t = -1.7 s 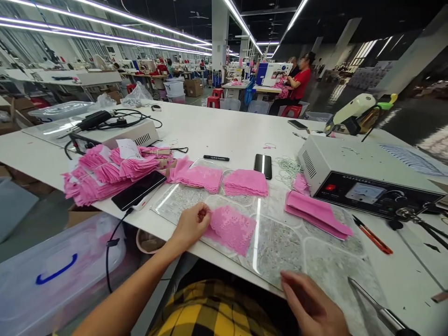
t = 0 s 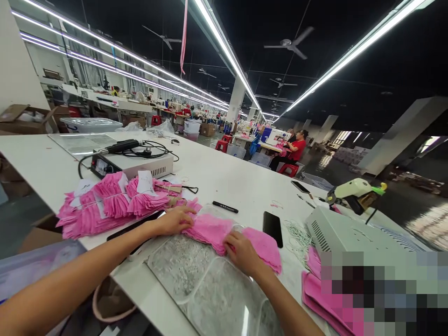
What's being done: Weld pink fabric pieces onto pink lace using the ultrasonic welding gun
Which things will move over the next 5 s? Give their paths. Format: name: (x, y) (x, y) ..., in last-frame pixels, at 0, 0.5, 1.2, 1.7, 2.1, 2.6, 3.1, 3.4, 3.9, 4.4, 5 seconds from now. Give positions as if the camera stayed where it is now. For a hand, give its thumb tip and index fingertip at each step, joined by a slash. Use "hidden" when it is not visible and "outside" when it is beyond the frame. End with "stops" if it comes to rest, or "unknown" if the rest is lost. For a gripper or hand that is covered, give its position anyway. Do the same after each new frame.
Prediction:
pink lace piece with fabric backing: (209, 230) (221, 206) (210, 223) stops
pink lace piece: (264, 245) (264, 245) (254, 240) (256, 240) (258, 242) (233, 297) (234, 303) (233, 302) (234, 289) stops
pink lace piece: hidden hidden hidden hidden hidden (260, 248) (260, 248) (261, 249) (260, 244) (266, 245) (313, 270)
left hand: (193, 223)/(191, 227) (207, 197)/(208, 193) (239, 242)/(239, 236) (245, 236)/(246, 229) (238, 244)/(236, 244) (204, 283)/(205, 289) (214, 288)/(217, 294) (221, 281)/(221, 285) (231, 276)/(239, 275) (246, 270)/(241, 268) (277, 280)/(276, 280)
right hand: (227, 241)/(226, 246) (235, 207)/(236, 204) (260, 250)/(255, 245) (259, 249)/(256, 246) (269, 260)/(261, 257) (254, 305)/(244, 310) (237, 266)/(233, 270) (238, 259)/(236, 263) (243, 246)/(245, 255) (290, 228)/(288, 230) (343, 278)/(335, 280)

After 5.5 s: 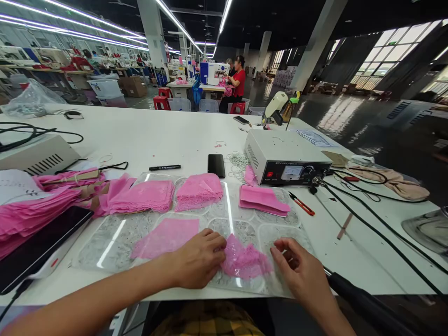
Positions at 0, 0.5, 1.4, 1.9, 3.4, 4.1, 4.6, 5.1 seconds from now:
pink lace piece: (245, 260) (256, 260) (240, 256) (240, 255) (240, 255) (240, 255) hidden hidden
plain pink fabric piece: (263, 197) (263, 197) (263, 197) (264, 197) (258, 195) (240, 252) stops
left hand: (217, 266)/(217, 268) (231, 259)/(236, 254) (219, 255)/(226, 252) (247, 196)/(246, 198) (254, 193)/(250, 193) (227, 256)/(226, 260) (216, 267)/(221, 266) (219, 260)/(220, 267)
right hand: (270, 250)/(273, 252) (280, 267)/(277, 270) (269, 266)/(265, 266) (277, 222)/(275, 222) (267, 198)/(263, 197) (263, 263)/(250, 264) (263, 267)/(251, 266) (263, 267)/(252, 265)

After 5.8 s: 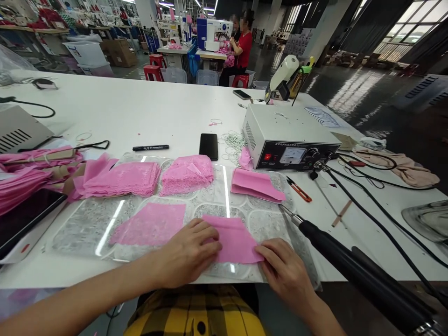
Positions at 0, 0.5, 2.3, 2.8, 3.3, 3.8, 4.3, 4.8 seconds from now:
plain pink fabric piece: (232, 240) (220, 229) (234, 243) stops
plain pink fabric piece: (256, 183) (256, 183) (188, 220) (179, 223) (174, 231) (162, 228) stops
left hand: (217, 252)/(223, 252) (256, 258)/(251, 261) (174, 200)/(170, 207) (144, 220)/(146, 227) (140, 223)/(145, 231) (116, 238)/(123, 239) (115, 236)/(122, 238) (118, 235)/(124, 237)

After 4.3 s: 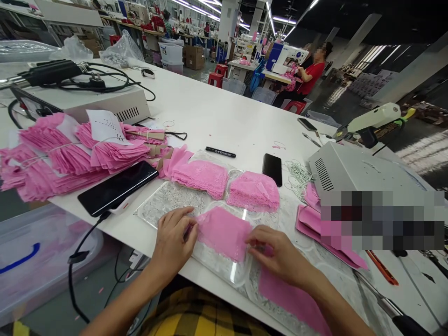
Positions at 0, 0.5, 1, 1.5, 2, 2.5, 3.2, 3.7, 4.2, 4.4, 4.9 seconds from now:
black ultrasonic welding gun: (417, 329) (417, 329) (417, 329) (417, 329) (417, 329) (417, 329) (417, 329) (417, 329) outside outside outside
left hand: (193, 224)/(195, 227) (194, 223)/(196, 227) (206, 241)/(215, 231) (238, 260)/(254, 258) (275, 278)/(292, 269) (281, 286)/(292, 268) (289, 312)/(309, 279) (293, 324)/(314, 284) outside/(321, 295) unknown
right hand: (252, 249)/(246, 248) (249, 255)/(243, 259) (252, 266)/(232, 264) (317, 271)/(304, 262) (353, 323)/(343, 304) (348, 335)/(341, 313) outside/(345, 315) outside/(345, 311) outside outside outside

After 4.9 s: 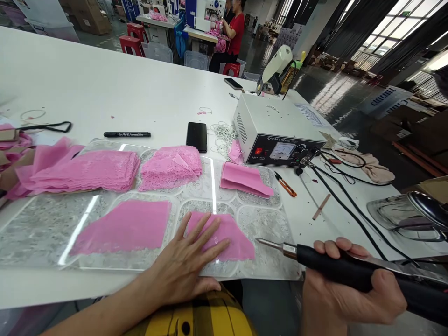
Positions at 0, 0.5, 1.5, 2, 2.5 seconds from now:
black ultrasonic welding gun: (367, 277) (360, 279) (372, 298) (369, 299) (371, 303)
right hand: (374, 270)/(357, 256) (366, 270)/(343, 257) (389, 291)/(357, 276) (391, 295)/(360, 278) (396, 314)/(361, 283)

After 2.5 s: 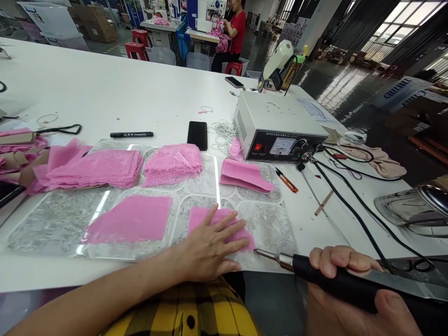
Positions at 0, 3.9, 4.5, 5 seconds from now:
black ultrasonic welding gun: (364, 290) hidden (228, 275) (241, 263)
left hand: (241, 269)/(251, 241) (174, 257)/(192, 256) (175, 256)/(191, 256) (166, 260)/(184, 254)

